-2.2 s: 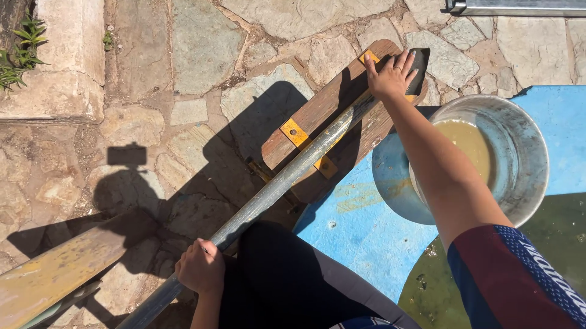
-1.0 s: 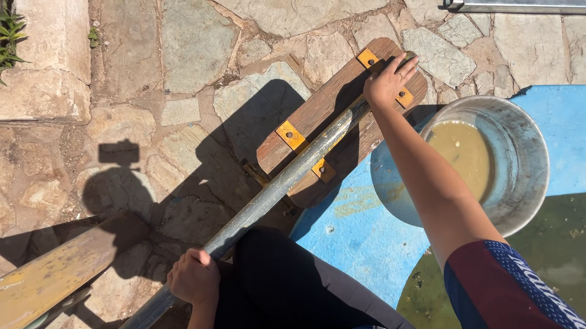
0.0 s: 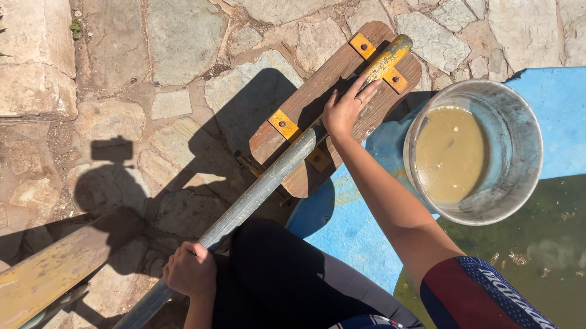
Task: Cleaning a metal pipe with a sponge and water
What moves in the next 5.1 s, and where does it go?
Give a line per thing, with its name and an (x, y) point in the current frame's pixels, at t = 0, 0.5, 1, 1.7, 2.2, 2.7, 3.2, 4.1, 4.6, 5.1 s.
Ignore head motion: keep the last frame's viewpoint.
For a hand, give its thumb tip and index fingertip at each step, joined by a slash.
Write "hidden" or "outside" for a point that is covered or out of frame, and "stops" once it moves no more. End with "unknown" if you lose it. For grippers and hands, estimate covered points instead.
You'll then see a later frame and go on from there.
thin black abrasive sponge sheet: (355, 91) (344, 100) (360, 74) (349, 90) (324, 115) (334, 108) (328, 111) (317, 124) (332, 108) (368, 85)
right hand: (339, 89)/(371, 72) (329, 95)/(357, 77) (345, 82)/(376, 67) (334, 93)/(365, 82) (316, 111)/(346, 99) (323, 104)/(354, 96) (316, 108)/(348, 102) (299, 129)/(308, 107) (319, 111)/(345, 98) (328, 91)/(355, 73)

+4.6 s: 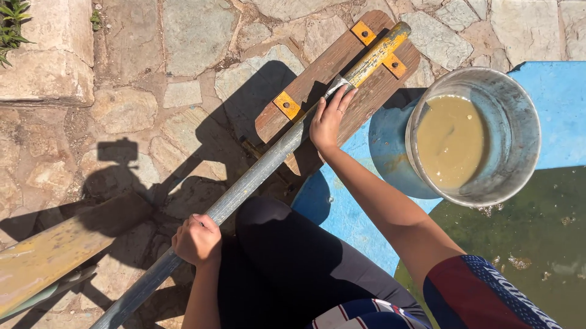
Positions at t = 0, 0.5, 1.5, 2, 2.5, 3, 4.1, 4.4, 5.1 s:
thin black abrasive sponge sheet: (337, 92) (372, 70) (343, 99) (352, 97) (291, 154) (324, 127) (330, 124) (356, 104) (373, 84)
right hand: (325, 95)/(350, 83) (334, 74)/(359, 59) (309, 118)/(323, 97) (311, 124)/(329, 96) (268, 193)/(275, 149) (292, 159)/(313, 119) (293, 155)/(313, 117) (309, 119)/(341, 91) (333, 94)/(361, 73)

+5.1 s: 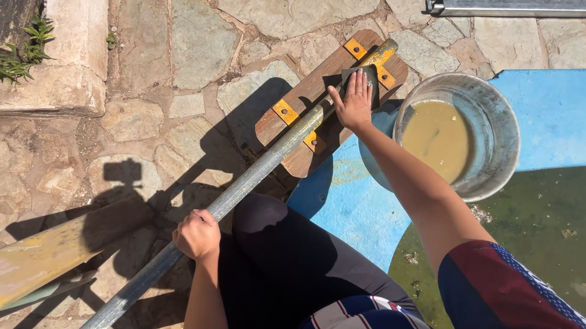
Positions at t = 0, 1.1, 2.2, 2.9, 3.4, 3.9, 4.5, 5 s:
thin black abrasive sponge sheet: (359, 85) (339, 104) (352, 83) (392, 43) (374, 58) (378, 54) (367, 63) (342, 86)
right hand: (322, 94)/(348, 76) (311, 93)/(344, 90) (319, 87)/(351, 72) (354, 42)/(378, 35) (340, 57)/(367, 48) (340, 66)/(365, 48) (328, 80)/(350, 63) (309, 99)/(331, 81)

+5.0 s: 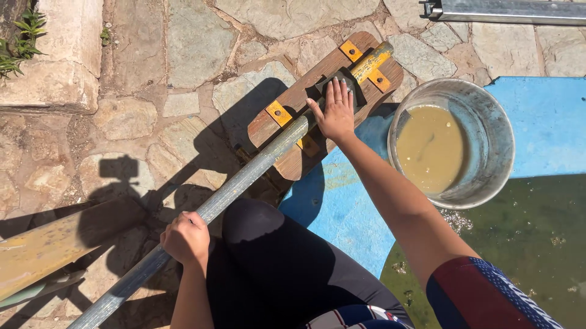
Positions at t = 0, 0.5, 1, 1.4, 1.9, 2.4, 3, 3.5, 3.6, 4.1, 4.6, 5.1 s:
thin black abrasive sponge sheet: (339, 91) (341, 95) (346, 88) (447, 131) (430, 155) (434, 155) (428, 154) (428, 152) (427, 152) (427, 152) (428, 152) (420, 154)
left hand: (183, 217)/(190, 225) (184, 216)/(188, 223) (185, 214)/(186, 222) (184, 213)/(184, 222) (180, 214)/(179, 220) (179, 212)/(178, 216) (178, 211)/(178, 216) (179, 213)/(180, 220) stops
right hand: (304, 104)/(328, 86) (323, 108)/(336, 88) (349, 104)/(350, 87) (454, 145)/(461, 129) (421, 166)/(414, 159) (418, 168)/(412, 164) (410, 171)/(420, 162) (409, 171)/(416, 164) (410, 171)/(416, 164) (410, 172)/(416, 161) (417, 169)/(416, 166) (412, 163)/(412, 161)

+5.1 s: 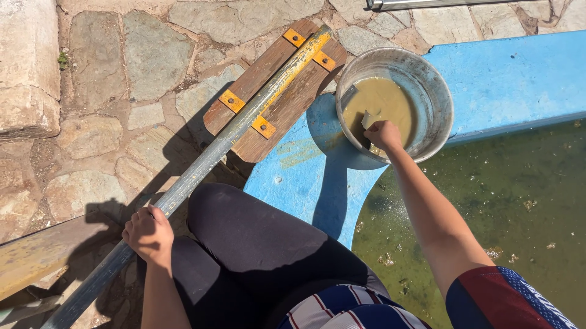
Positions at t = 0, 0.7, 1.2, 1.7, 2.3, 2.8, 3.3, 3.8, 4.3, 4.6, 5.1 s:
thin black abrasive sponge sheet: (374, 123) (406, 96) (408, 85) (407, 109) (404, 118) (369, 79) (258, 106) (280, 92) (284, 84) (278, 86) (297, 66)
right hand: (368, 133)/(368, 131) (424, 87)/(419, 89) (410, 83)/(418, 73) (403, 109)/(406, 99) (408, 114)/(409, 102) (363, 94)/(370, 74) (242, 108)/(264, 95) (264, 89)/(288, 88) (261, 79)/(290, 84) (250, 79)/(286, 82) (270, 62)/(305, 66)

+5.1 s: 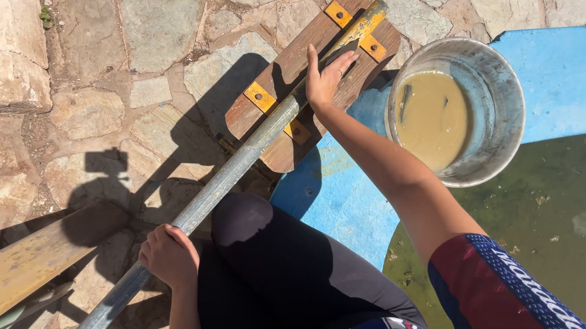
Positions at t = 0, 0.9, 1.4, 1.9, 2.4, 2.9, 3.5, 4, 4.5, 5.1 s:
thin black abrasive sponge sheet: (341, 59) (328, 77) (348, 48) (321, 79) (343, 57) (344, 53) (302, 96) (335, 58) (318, 81) (316, 86)
right hand: (309, 55)/(349, 58) (300, 63)/(345, 63) (317, 37)/(360, 46) (294, 66)/(340, 66) (316, 41)/(356, 52) (309, 37)/(352, 41) (269, 118)/(297, 77) (300, 92)/(319, 54) (289, 137)/(298, 86) (285, 125)/(297, 88)

